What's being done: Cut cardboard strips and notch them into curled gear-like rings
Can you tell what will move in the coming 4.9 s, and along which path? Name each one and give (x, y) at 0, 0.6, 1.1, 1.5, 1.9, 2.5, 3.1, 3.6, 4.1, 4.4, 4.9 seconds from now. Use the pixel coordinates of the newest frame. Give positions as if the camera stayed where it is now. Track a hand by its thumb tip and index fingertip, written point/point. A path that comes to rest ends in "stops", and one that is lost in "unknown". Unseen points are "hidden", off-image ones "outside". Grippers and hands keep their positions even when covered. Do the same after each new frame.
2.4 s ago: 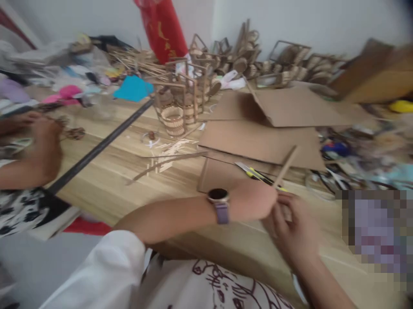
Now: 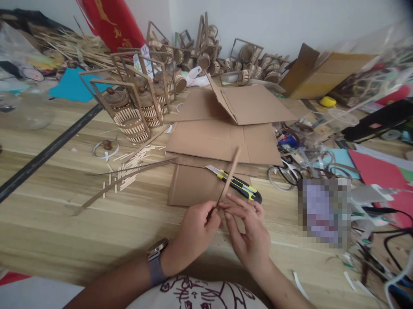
short narrow cardboard strip: (229, 177) (241, 176) (227, 181) (227, 179) (212, 169) (231, 173) stops
yellow and black utility knife: (239, 185) (239, 185) (239, 185) (239, 185) (239, 186) (251, 207) (248, 252) (246, 254) (246, 259) (245, 260) (251, 243)
left hand: (216, 212)/(221, 219) (218, 211)/(221, 222) (222, 215)/(226, 226) (237, 221)/(239, 228) (228, 206)/(227, 214) (216, 193)/(212, 199) (216, 193)/(209, 200) (215, 193)/(208, 199) (216, 193)/(209, 198) (217, 194)/(209, 199) (222, 200)/(214, 198)
right hand: (227, 212)/(223, 214) (228, 214)/(228, 212) (227, 225)/(234, 210) (235, 221)/(237, 222) (240, 193)/(237, 183) (245, 211)/(237, 196) (237, 218)/(230, 221) (242, 228)/(237, 233) (241, 243)/(241, 239) (237, 253)/(238, 233) (244, 226)/(242, 213)

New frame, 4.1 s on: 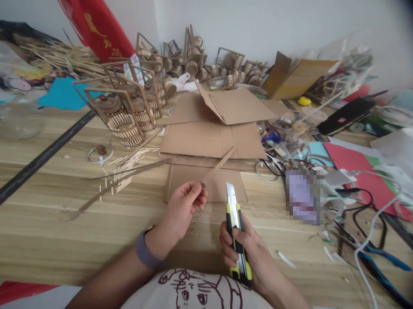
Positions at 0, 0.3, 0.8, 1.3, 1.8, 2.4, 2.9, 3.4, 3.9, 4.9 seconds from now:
short narrow cardboard strip: (219, 167) (219, 166) (220, 167) (220, 163) (223, 165) (222, 170) (219, 168) (221, 166) (219, 165) (207, 172)
yellow and black utility knife: (237, 239) (236, 241) (240, 226) (235, 221) (231, 214) (231, 215) (231, 216) (231, 216) (232, 215) (235, 216)
left hand: (207, 184)/(201, 190) (208, 184)/(202, 191) (212, 190)/(206, 190) (213, 198)/(213, 200) (212, 202)/(215, 202) (212, 205)/(217, 205) (212, 205)/(216, 206) (211, 205)/(215, 208) (211, 206)/(217, 210) (218, 203)/(220, 207)
right hand: (231, 226)/(232, 224) (228, 235)/(229, 220) (233, 211)/(232, 202) (227, 215)/(223, 195) (226, 211)/(220, 195) (228, 212)/(221, 197) (229, 213)/(220, 198) (229, 213)/(220, 198) (229, 213)/(220, 199) (226, 215)/(217, 199)

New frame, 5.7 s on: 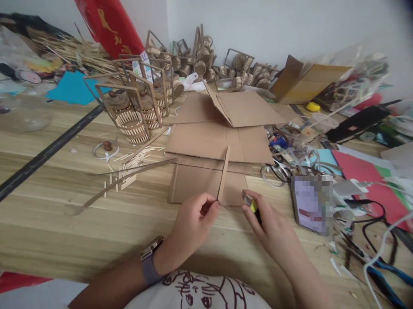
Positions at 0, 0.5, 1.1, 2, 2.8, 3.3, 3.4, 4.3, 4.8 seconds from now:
short narrow cardboard strip: (223, 175) (228, 174) (215, 176) (218, 182) (219, 182) (223, 179) stops
left hand: (217, 203)/(218, 212) (219, 204)/(219, 214) (225, 210)/(224, 215) (224, 215)/(226, 223) (227, 213)/(226, 225) (230, 213)/(223, 219) (229, 211)/(222, 219) (223, 211)/(222, 221) (222, 208)/(223, 219)
right hand: (242, 207)/(239, 194) (228, 210)/(227, 200) (231, 208)/(227, 208) (234, 210)/(233, 218) (229, 216)/(232, 215) (231, 211)/(228, 211) (231, 212)/(227, 210) (234, 210)/(231, 213) (229, 215)/(229, 208)

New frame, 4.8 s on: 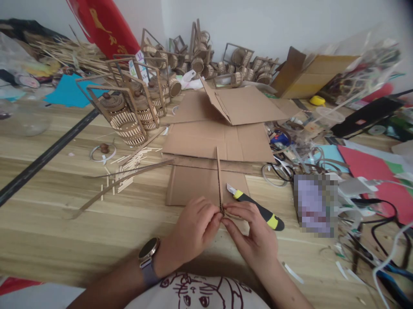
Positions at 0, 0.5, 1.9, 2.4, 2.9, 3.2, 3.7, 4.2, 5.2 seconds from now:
short narrow cardboard strip: (219, 180) (206, 167) (216, 167) (217, 173) (219, 174) (218, 174) (216, 173) (222, 179) (222, 181)
yellow and black utility knife: (257, 209) (247, 205) (239, 217) (240, 220) (240, 223) (240, 220) (246, 204) (253, 213) (253, 213)
left hand: (218, 211)/(219, 222) (209, 198)/(209, 206) (213, 202)/(211, 210) (211, 199)/(213, 209) (214, 203)/(216, 212) (214, 204)/(218, 209) (210, 200)/(213, 207) (216, 207)/(219, 214) (224, 215)/(223, 220)
right hand: (225, 218)/(225, 211) (236, 202)/(234, 191) (228, 213)/(220, 209) (227, 216)/(217, 196) (226, 219)/(214, 198) (227, 217)/(214, 211) (233, 201)/(232, 186) (223, 209)/(221, 205) (229, 211)/(225, 213)

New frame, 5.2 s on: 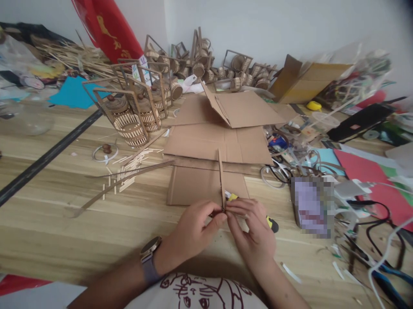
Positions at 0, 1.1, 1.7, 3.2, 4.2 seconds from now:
short narrow cardboard strip: (222, 181) (224, 180) (217, 185) (211, 183) (209, 183)
yellow and black utility knife: (252, 212) (252, 212) (252, 212) (244, 207) (254, 228)
left hand: (224, 214)/(223, 219) (223, 212)/(219, 229) (226, 219)/(221, 231) (219, 208)/(215, 222) (219, 210)/(220, 213)
right hand: (229, 211)/(225, 211) (229, 215)/(223, 213) (231, 216)/(226, 216) (229, 207)/(231, 195) (240, 227)/(230, 218)

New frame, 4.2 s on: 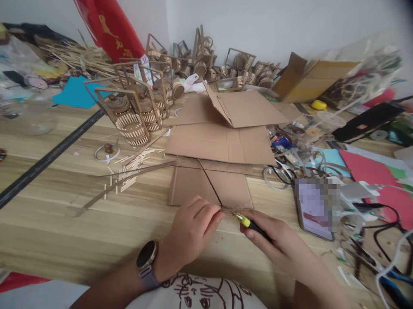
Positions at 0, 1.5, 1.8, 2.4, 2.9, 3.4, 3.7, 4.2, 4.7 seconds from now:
short narrow cardboard strip: (210, 184) (211, 180) (218, 182) (217, 186) (226, 182) (221, 172) (231, 172) (227, 185) (224, 194)
yellow and black utility knife: (257, 230) (256, 235) (251, 234) (251, 237) (255, 245) (251, 222) (243, 211) (249, 217) (249, 217)
left hand: (221, 211)/(221, 215) (219, 210)/(219, 214) (220, 212)/(221, 217) (220, 216)/(225, 223) (220, 220)/(225, 227) (212, 202)/(213, 218) (213, 205)/(214, 218) (216, 214)/(220, 222) (219, 220)/(220, 232)
right hand: (242, 229)/(232, 219) (241, 237)/(233, 203) (236, 233)/(223, 204) (235, 233)/(218, 213) (249, 234)/(234, 241) (235, 217)/(232, 189) (230, 209)/(229, 191) (228, 215)/(221, 214) (231, 219)/(226, 224)

